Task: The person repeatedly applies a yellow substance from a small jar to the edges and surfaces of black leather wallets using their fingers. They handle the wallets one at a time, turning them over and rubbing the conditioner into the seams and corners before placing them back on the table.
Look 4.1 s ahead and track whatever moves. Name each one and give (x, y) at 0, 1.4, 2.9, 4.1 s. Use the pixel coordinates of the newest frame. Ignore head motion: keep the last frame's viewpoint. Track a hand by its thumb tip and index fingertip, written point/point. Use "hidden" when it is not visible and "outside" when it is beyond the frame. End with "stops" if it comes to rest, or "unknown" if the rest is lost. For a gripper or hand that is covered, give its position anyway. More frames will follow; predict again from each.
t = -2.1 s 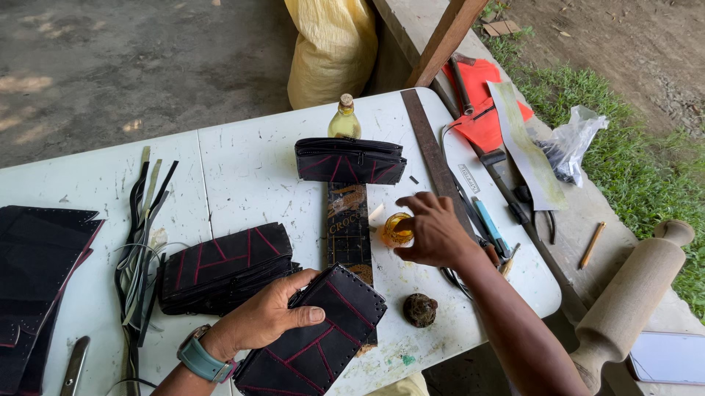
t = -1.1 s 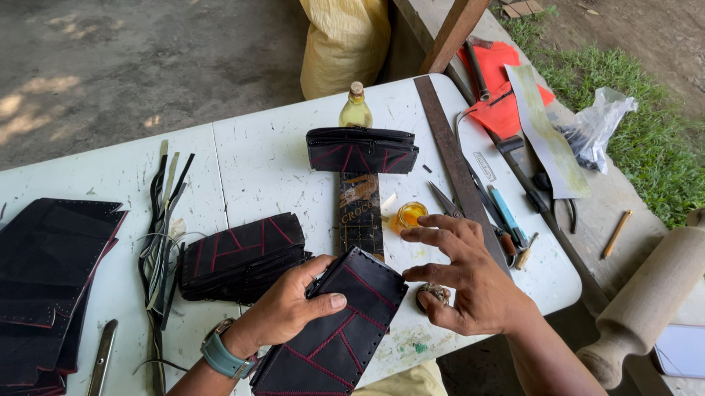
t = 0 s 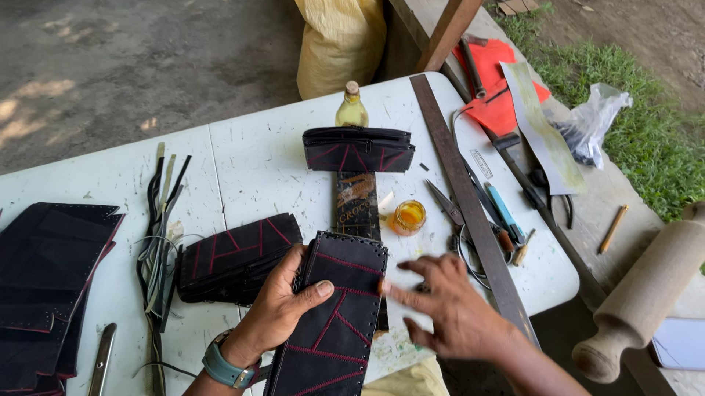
black leather wallet with red stitching: (328, 319) (358, 298) (295, 248) (312, 241)
left hand: (330, 281)/(334, 257) (354, 312)/(359, 292) (314, 269)/(312, 258) (319, 249)/(307, 224)
right hand: (406, 323)/(375, 289) (433, 296)/(398, 258) (416, 329)/(398, 286) (401, 329)/(377, 303)

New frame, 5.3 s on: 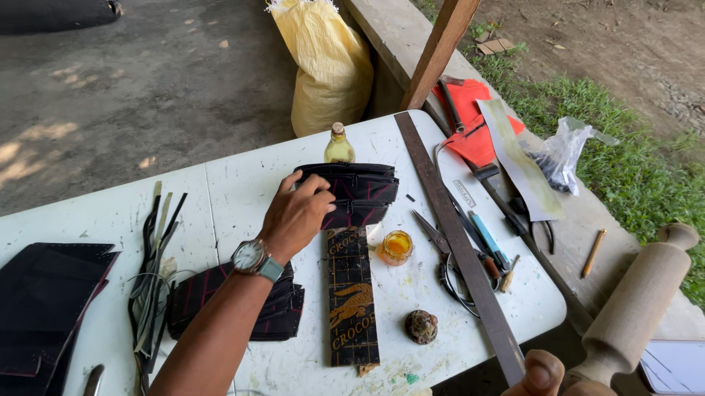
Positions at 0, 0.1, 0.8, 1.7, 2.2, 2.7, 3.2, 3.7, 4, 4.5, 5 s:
black leather wallet with red stitching: (202, 291) (202, 291) (202, 291) (227, 245) (190, 239) (160, 255) (300, 323) (325, 359) (329, 367) (315, 313) (309, 309)
black leather wallet with red stitching: hidden hidden hidden (242, 286) (242, 286) (232, 294) stops
left hand: (333, 204)/(331, 201) (346, 194)/(346, 189) (344, 194)/(343, 177) (240, 244)/(242, 236) (192, 233)/(183, 211) (157, 247)/(141, 240) (292, 366)/(306, 351) (322, 350)/(325, 337) (332, 365)/(337, 345) (317, 312)/(326, 288) (324, 315)/(317, 292)
right hand: outside/(626, 366) outside/(596, 355) (481, 313)/(512, 271) (411, 263)/(403, 235) (417, 257)/(434, 202) (267, 250)/(283, 220) (312, 282)/(328, 207) (446, 333)/(401, 291) (409, 377)/(355, 335) (406, 321)/(393, 264) (381, 314)/(376, 266)

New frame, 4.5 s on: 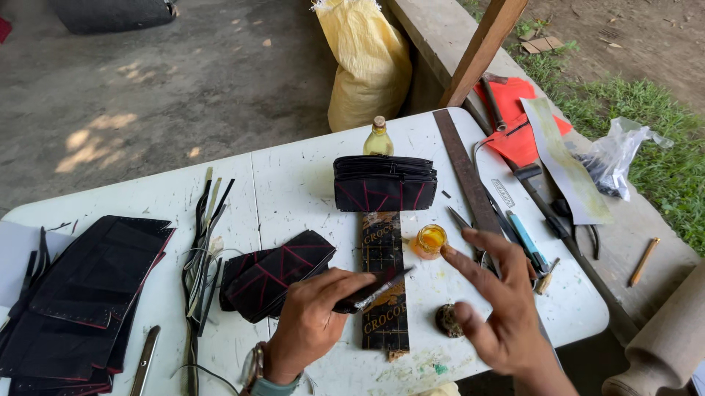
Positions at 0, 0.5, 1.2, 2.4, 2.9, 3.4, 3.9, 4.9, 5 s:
black leather wallet with red stitching: (363, 291) (360, 283) (353, 282) (366, 278) (370, 288) (363, 296) (368, 305) (326, 316) (320, 309)
left hand: (358, 297)/(368, 274) (364, 301)/(360, 277) (356, 299)/(361, 271) (367, 300)/(362, 277) (363, 303)/(367, 280) (360, 303)/(365, 277) (372, 310)/(365, 287) (323, 330)/(311, 311) (318, 328)/(307, 311)
right hand: (448, 309)/(436, 254) (421, 303)/(417, 257) (398, 353)/(388, 306) (423, 328)/(411, 274) (413, 342)/(400, 293) (395, 358)/(376, 331) (419, 318)/(408, 289) (437, 263)/(431, 238) (437, 265)/(433, 244)

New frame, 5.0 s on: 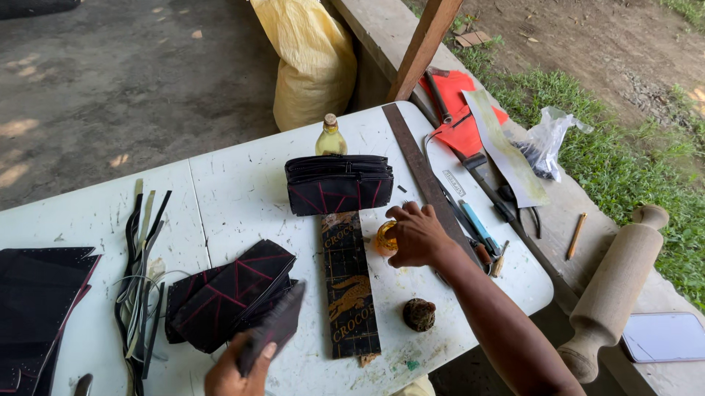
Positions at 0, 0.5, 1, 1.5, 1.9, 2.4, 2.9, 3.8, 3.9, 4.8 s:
black leather wallet with red stitching: (273, 328) (316, 320) (322, 320) (324, 317) (325, 315) (324, 322) (325, 319) (288, 308) (297, 309) (322, 277)
left hand: (274, 343)/(261, 327) (311, 323)/(317, 284) (318, 321)/(328, 289) (317, 319)/(330, 291) (322, 316)/(331, 286) (320, 321)/(329, 290) (325, 313)/(331, 285) (283, 319)/(284, 293) (291, 323)/(294, 293) (322, 289)/(329, 258)
right hand: (394, 264)/(389, 243) (437, 321)/(408, 265) (395, 341)/(363, 297) (374, 358)/(357, 324) (375, 341)/(348, 300) (383, 386)/(358, 372) (376, 354)/(348, 303) (391, 266)/(386, 241) (390, 265)/(386, 244) outside/(353, 371)

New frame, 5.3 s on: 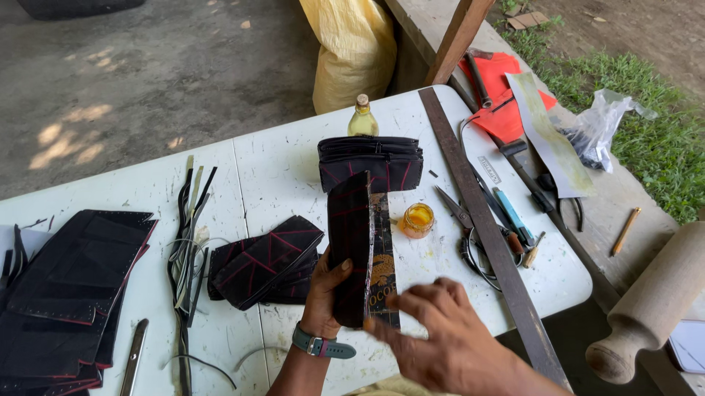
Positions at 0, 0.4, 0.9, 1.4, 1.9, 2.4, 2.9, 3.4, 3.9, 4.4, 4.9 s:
black leather wallet with red stitching: (349, 249) (354, 257) (355, 268) (362, 284) (355, 254) (323, 253) (346, 252) (343, 253) stops
left hand: (350, 260)/(356, 234) (352, 269)/(360, 239) (351, 280)/(361, 251) (351, 305)/(363, 271) (353, 264)/(364, 245) (326, 268)/(325, 243) (345, 261)/(352, 257) (345, 260)/(351, 254) (343, 258)/(346, 256) (344, 258)/(351, 255) (344, 255)/(350, 251)
right hand: (396, 340)/(369, 323) (389, 340)/(366, 313) (388, 352)/(349, 333) (423, 249)/(412, 194) (396, 332)/(364, 310) (422, 245)/(422, 225) (429, 297)/(414, 245) (404, 309)/(387, 263) (399, 307)/(367, 278) (411, 274)/(394, 241) (393, 297)/(379, 276)

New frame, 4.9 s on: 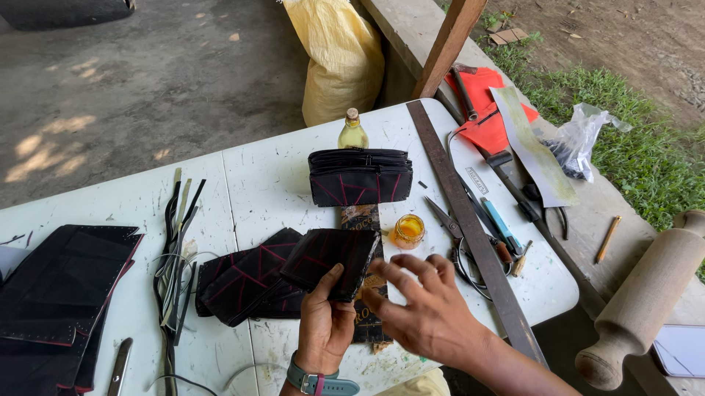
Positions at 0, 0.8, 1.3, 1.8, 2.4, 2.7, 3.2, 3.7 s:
black leather wallet with red stitching: (329, 263) (328, 267) (265, 279) (249, 347) (284, 361) (281, 361) (275, 354) (329, 317)
left hand: (333, 268)/(340, 264) (332, 273)/(337, 264) (274, 312)/(269, 289) (243, 339)/(269, 345) (281, 340)/(303, 344) (278, 337)/(299, 341) (267, 323)/(293, 328) (313, 342)/(324, 328)
right hand: (383, 310)/(368, 290) (389, 312)/(365, 279) (417, 252)/(414, 226) (431, 264)/(426, 239) (426, 368)/(381, 304) (415, 368)/(387, 315) outside/(398, 377) (407, 261)/(417, 239)

